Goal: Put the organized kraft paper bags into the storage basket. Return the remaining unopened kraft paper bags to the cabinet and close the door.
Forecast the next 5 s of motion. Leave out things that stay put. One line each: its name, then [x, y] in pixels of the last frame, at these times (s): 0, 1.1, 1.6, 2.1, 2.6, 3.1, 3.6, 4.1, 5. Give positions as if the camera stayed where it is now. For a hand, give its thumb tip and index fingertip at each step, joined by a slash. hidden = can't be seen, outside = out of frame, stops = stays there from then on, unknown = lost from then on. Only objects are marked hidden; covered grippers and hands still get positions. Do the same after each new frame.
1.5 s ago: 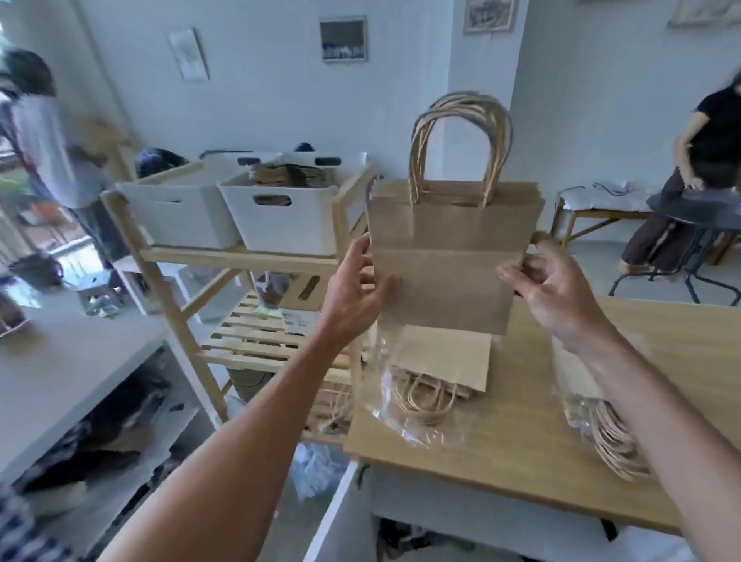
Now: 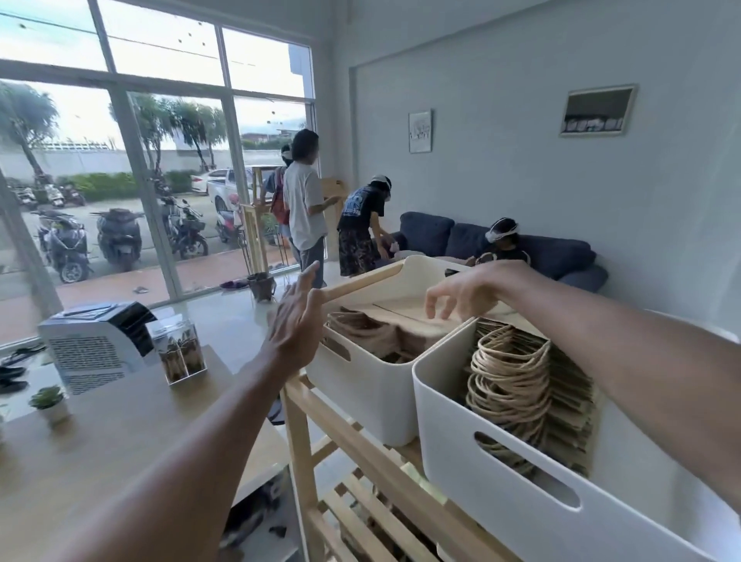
left hand: [319, 285]/[321, 270] outside/[482, 550] unknown

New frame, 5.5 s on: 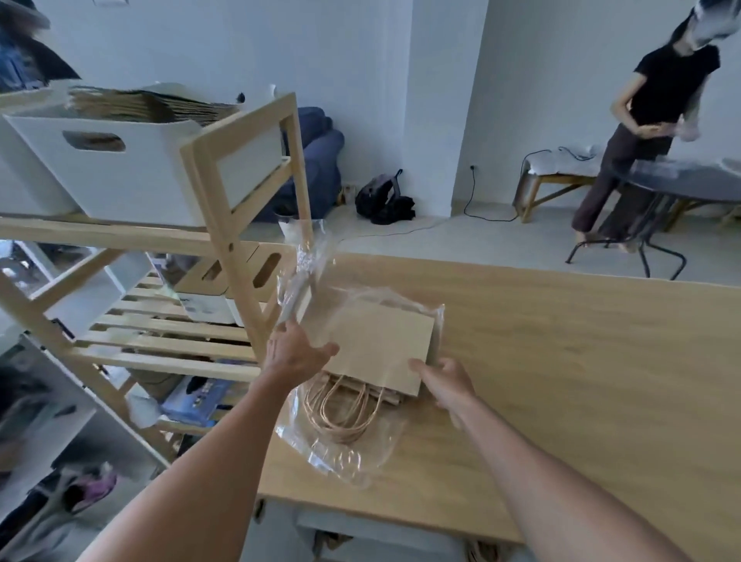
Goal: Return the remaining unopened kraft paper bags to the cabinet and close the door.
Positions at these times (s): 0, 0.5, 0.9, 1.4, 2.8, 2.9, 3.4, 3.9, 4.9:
large plastic-wrapped pack of kraft bags: [365, 359] [357, 365] [364, 470] outside [373, 492] stops
white cabinet door: [269, 536] [269, 536] [269, 536] [269, 536] [269, 536] [269, 536] outside outside outside
left hand: [337, 346]/[293, 317] [318, 358]/[302, 363] [322, 491]/[300, 471] outside outside/[301, 544] outside outside outside outside
right hand: [408, 363]/[423, 371] [404, 357]/[400, 357] [420, 476]/[429, 454] outside outside outside outside outside outside

